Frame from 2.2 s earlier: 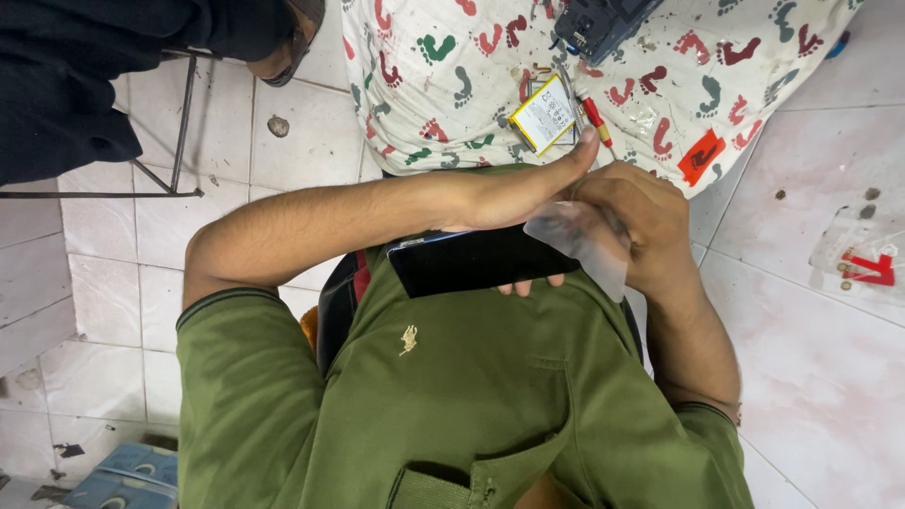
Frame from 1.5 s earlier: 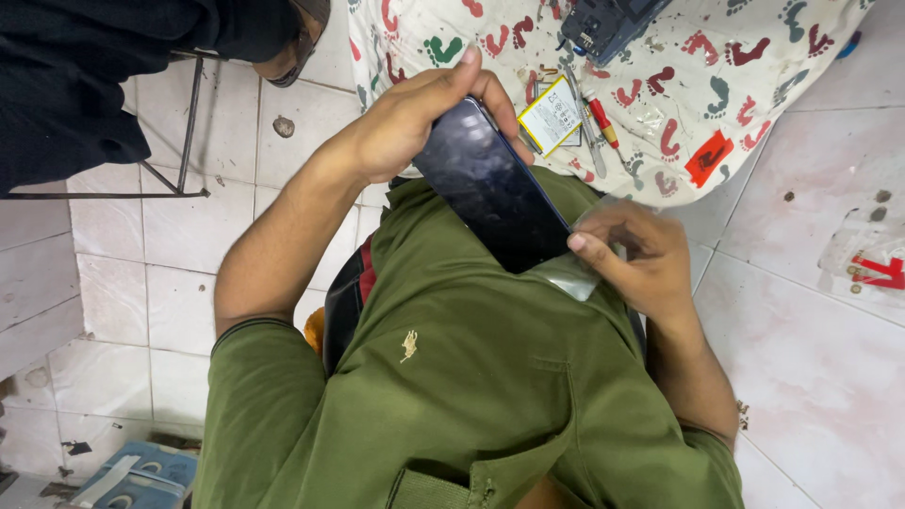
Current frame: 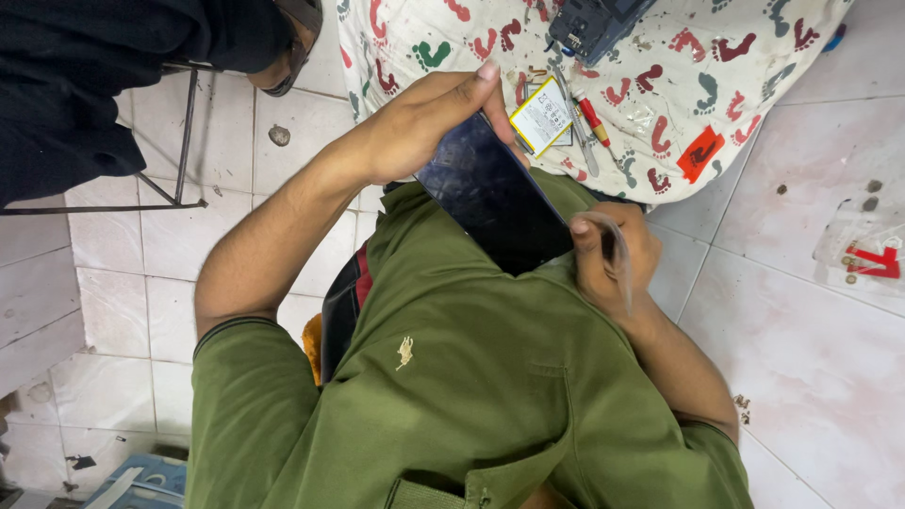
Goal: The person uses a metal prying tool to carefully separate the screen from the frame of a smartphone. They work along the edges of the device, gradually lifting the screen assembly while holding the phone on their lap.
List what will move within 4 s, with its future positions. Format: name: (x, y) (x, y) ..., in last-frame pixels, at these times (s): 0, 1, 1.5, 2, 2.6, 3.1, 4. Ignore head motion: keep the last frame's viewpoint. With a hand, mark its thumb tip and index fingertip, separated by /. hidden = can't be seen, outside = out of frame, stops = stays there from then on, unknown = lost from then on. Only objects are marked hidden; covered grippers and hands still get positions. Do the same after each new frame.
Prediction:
blue smartphone with black screen: (495, 195) (501, 204) (514, 212) (511, 213) (521, 215) stops
thin translucent plastic prying sheet: (612, 252) (619, 240) (624, 201) (635, 216) (647, 231) (635, 213) (600, 165)
left hand: (485, 73)/(504, 143) (516, 93)/(522, 155) (553, 101)/(547, 146) (538, 125)/(525, 151) (523, 195)/(525, 156) (523, 202)/(528, 173) (529, 193)/(533, 166)
right hand: (575, 217)/(586, 215) (578, 208)/(590, 206) (566, 170)/(584, 167) (572, 208)/(584, 196) (568, 246)/(578, 222) (564, 231)/(575, 215) (575, 206)/(577, 197)

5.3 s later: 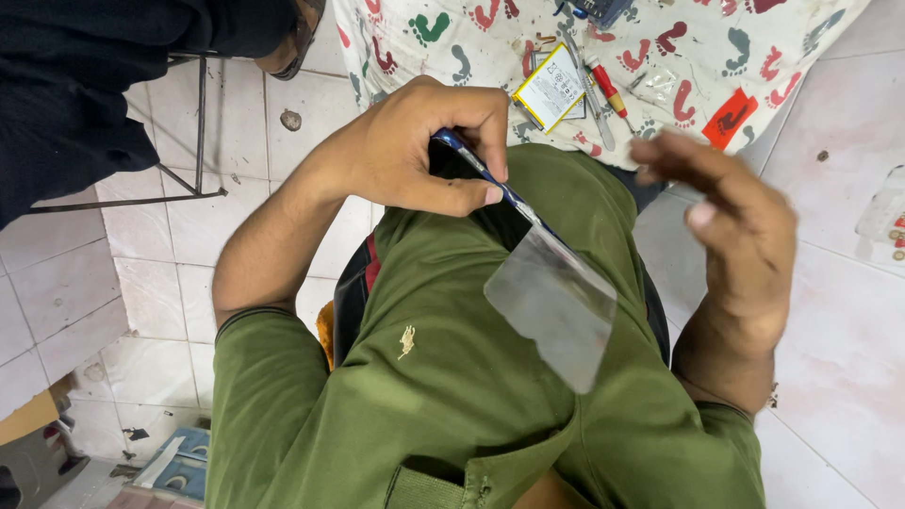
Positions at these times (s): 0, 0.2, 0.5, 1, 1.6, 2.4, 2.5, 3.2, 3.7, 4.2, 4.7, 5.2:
blue smartphone with black screen: (512, 201) (508, 206) (513, 207) (519, 211) (517, 211) (512, 217) (514, 214) (516, 220) (529, 225) (530, 229) (526, 223) (526, 179)
thin translucent plastic prying sheet: (554, 305) (605, 225) (628, 198) (641, 164) (635, 172) (652, 189) (670, 207) (666, 200) (710, 198) (700, 192) (679, 174) (674, 149)
left hand: (486, 198)/(483, 174) (495, 181)/(494, 159) (501, 189)/(503, 163) (506, 197)/(510, 173) (501, 203)/(506, 177) (492, 196)/(507, 197) (488, 184)/(505, 193) (491, 191)/(510, 201) (523, 203)/(532, 202) (531, 197)/(536, 194) (540, 176)/(534, 183) (447, 42)/(550, 120)
right hand: (687, 210)/(671, 131) (568, 278)/(580, 204) (555, 217)/(563, 203) (551, 221)/(562, 208) (551, 221)/(564, 213) (547, 233)/(561, 224) (545, 236)/(560, 227) (551, 237)/(564, 235) (548, 229)/(566, 222) (549, 225)/(564, 218) (554, 215)/(570, 204) (586, 210)/(603, 204)

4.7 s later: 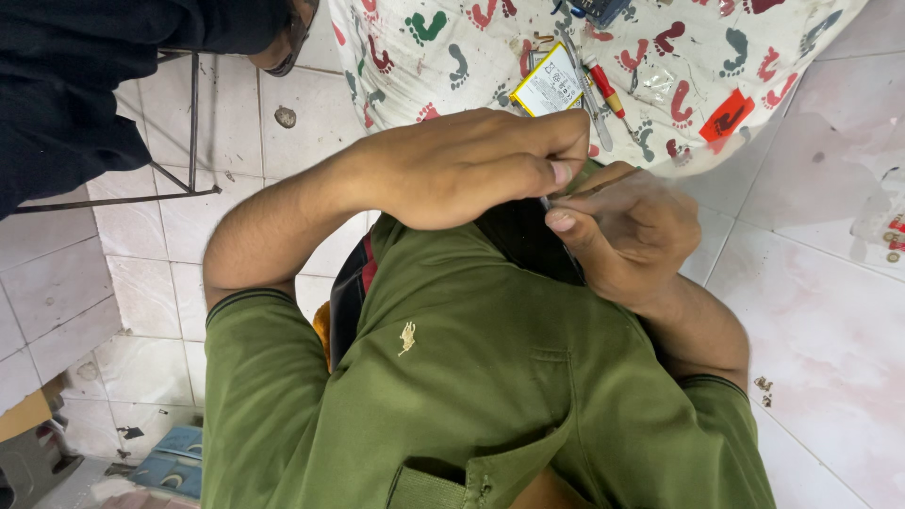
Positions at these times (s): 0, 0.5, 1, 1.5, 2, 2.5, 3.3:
blue smartphone with black screen: (530, 222) (529, 176) (524, 136) (539, 129) (553, 123) (584, 119) (534, 77)
thin translucent plastic prying sheet: (686, 173) (680, 146) (674, 134) (674, 137) (670, 147) (667, 180) (618, 314)
left hand: (546, 174)/(539, 181) (451, 35)/(555, 117) (431, 33)/(571, 78) (459, 14)/(576, 57) (498, 46)/outside (571, 205)/(583, 18) (580, 158)/outside
right hand: (558, 213)/(575, 202) (590, 209)/(606, 202) (588, 205)/(601, 216) (604, 188)/(597, 207) (623, 182)/(618, 200) (659, 177)/(625, 178) (631, 206)/(652, 230)

